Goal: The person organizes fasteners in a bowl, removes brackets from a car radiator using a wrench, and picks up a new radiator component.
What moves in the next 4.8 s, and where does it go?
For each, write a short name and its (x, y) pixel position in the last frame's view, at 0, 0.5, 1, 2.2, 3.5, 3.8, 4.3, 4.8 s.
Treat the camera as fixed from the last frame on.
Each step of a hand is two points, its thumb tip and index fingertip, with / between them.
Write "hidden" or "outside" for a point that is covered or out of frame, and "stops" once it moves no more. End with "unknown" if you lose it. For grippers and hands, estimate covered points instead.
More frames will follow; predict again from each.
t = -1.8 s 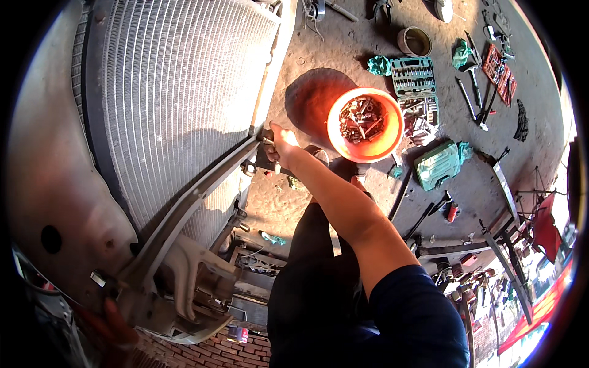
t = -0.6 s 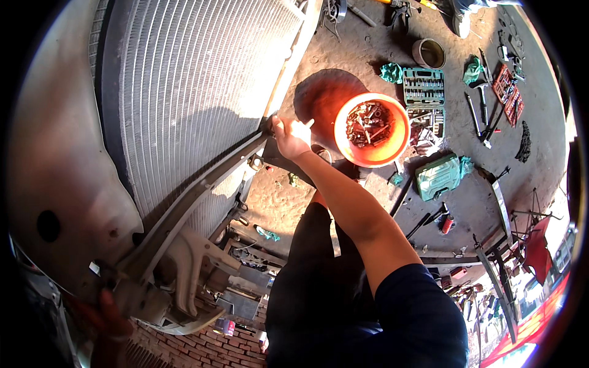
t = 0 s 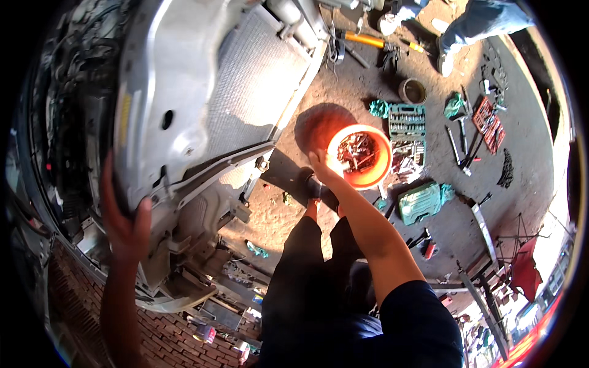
metal ratchet wrench: (340, 197) (392, 241) (224, 343) (179, 339) (208, 213) (201, 210) (207, 200) (194, 197)
left hand: (141, 211)/(109, 171) (130, 180)/(113, 161) unknown
right hand: (306, 159)/(310, 161) (396, 235)/(399, 227) (231, 355)/(215, 332) (182, 346)/(167, 326) (189, 173)/(201, 172) (193, 172)/(195, 177) (203, 171)/(195, 186) (199, 170)/(191, 193)

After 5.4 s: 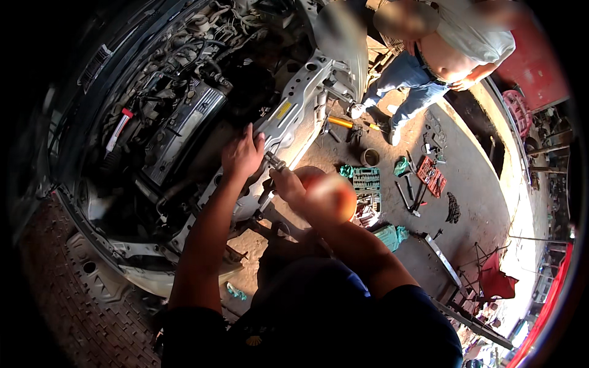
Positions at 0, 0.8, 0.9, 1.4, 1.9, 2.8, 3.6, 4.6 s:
metal ratchet wrench: (276, 169) (244, 206) (245, 206) (271, 183) (255, 192) (365, 227) hidden (290, 187)
left hand: (259, 135)/(248, 125) (249, 144)/(239, 132) (246, 147)/(235, 136) (254, 140)/(242, 130) (251, 141)/(239, 131) (411, 312)/(393, 301) (385, 347)/(371, 327) (247, 145)/(236, 135)
right hand: (272, 167)/(268, 174) (247, 189)/(243, 194) (244, 193)/(240, 196) (259, 189)/(262, 193) (251, 185)/(255, 194) (362, 224)/(358, 233) (337, 237)/(337, 227) (286, 192)/(283, 206)

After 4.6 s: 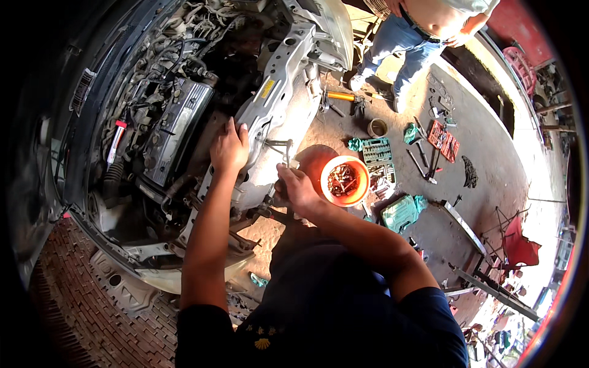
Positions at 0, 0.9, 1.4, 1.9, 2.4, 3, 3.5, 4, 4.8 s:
metal ratchet wrench: (288, 161) (260, 166) (255, 158) (281, 183) (381, 205) (373, 217) (365, 212) (359, 196) (387, 230)
left hand: (240, 126)/(229, 118) (235, 127)/(225, 123) (233, 125)/(222, 119) (232, 129)/(221, 122) (233, 125)/(220, 118) (220, 131)/(206, 129) (217, 136)/(205, 133) (219, 136)/(207, 133) (224, 128)/(211, 126)
right hand: (284, 167)/(284, 182) (252, 165)/(257, 178) (245, 162)/(242, 171) (277, 193)/(282, 206) (374, 213)/(376, 222) (373, 221)/(372, 223) (363, 216)/(364, 218) (355, 201)/(356, 205) (386, 234)/(386, 235)

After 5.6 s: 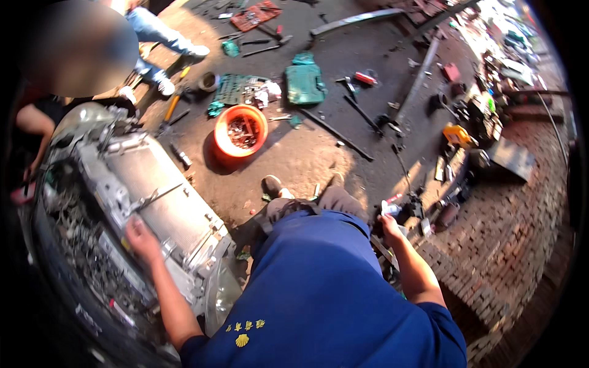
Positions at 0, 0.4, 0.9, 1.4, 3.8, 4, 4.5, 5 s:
metal ratchet wrench: (385, 211) hidden hidden hidden (364, 191) (356, 188) (347, 172) (337, 152)
left hand: (136, 231)/(133, 227) (288, 279)/(289, 277) (307, 276)/(308, 271) (297, 283)/(303, 280) unknown
right hand: (376, 216)/(376, 220) (394, 233)/(391, 239) (399, 224)/(396, 230) (390, 218)/(389, 223) (367, 201)/(369, 202) (361, 198)/(362, 200) unknown

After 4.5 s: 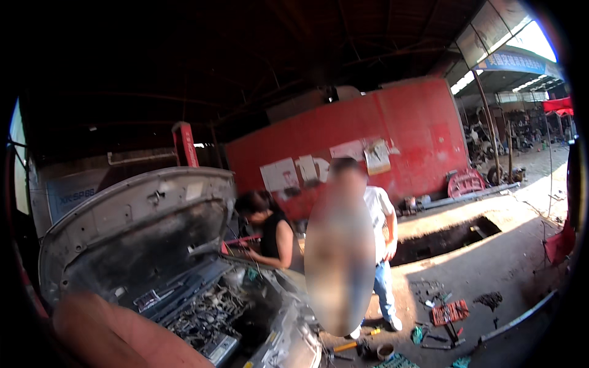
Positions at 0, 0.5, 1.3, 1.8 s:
left hand: outside/(222, 352) (276, 359)/(268, 335) (294, 362)/(296, 364) (296, 343)/(298, 344)

